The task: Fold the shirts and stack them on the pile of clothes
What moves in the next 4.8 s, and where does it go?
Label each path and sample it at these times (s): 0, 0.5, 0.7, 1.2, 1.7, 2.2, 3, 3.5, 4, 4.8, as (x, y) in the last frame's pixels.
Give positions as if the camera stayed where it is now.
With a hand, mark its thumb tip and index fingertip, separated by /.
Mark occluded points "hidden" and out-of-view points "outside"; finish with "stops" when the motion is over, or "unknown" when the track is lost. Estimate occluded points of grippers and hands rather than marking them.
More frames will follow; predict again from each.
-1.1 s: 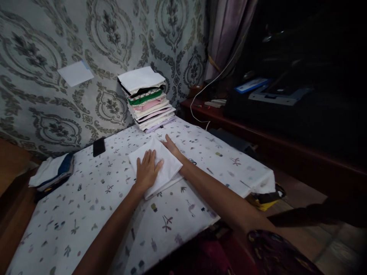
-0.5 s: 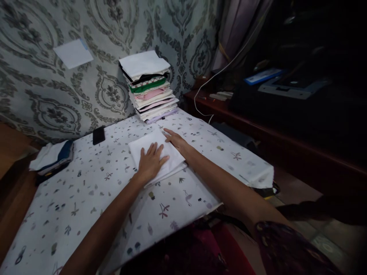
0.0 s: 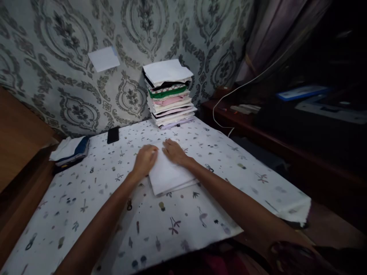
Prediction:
left hand: (156, 152)/(158, 152) (149, 143)/(147, 146) (148, 145)/(146, 147) (161, 188)/(157, 184) (154, 193)/(157, 190) (145, 185)/(150, 179) (158, 168)/(163, 167) (161, 168)/(164, 167) (163, 158)/(167, 157) (188, 164)/(184, 152)
right hand: (162, 147)/(161, 144) (161, 149)/(162, 143) (161, 150)/(162, 143) (166, 152)/(164, 148) (173, 159)/(171, 151) (175, 167)/(170, 161) (148, 199)/(155, 196) (155, 211)/(150, 201) (197, 171)/(201, 174) (163, 147)/(161, 146)

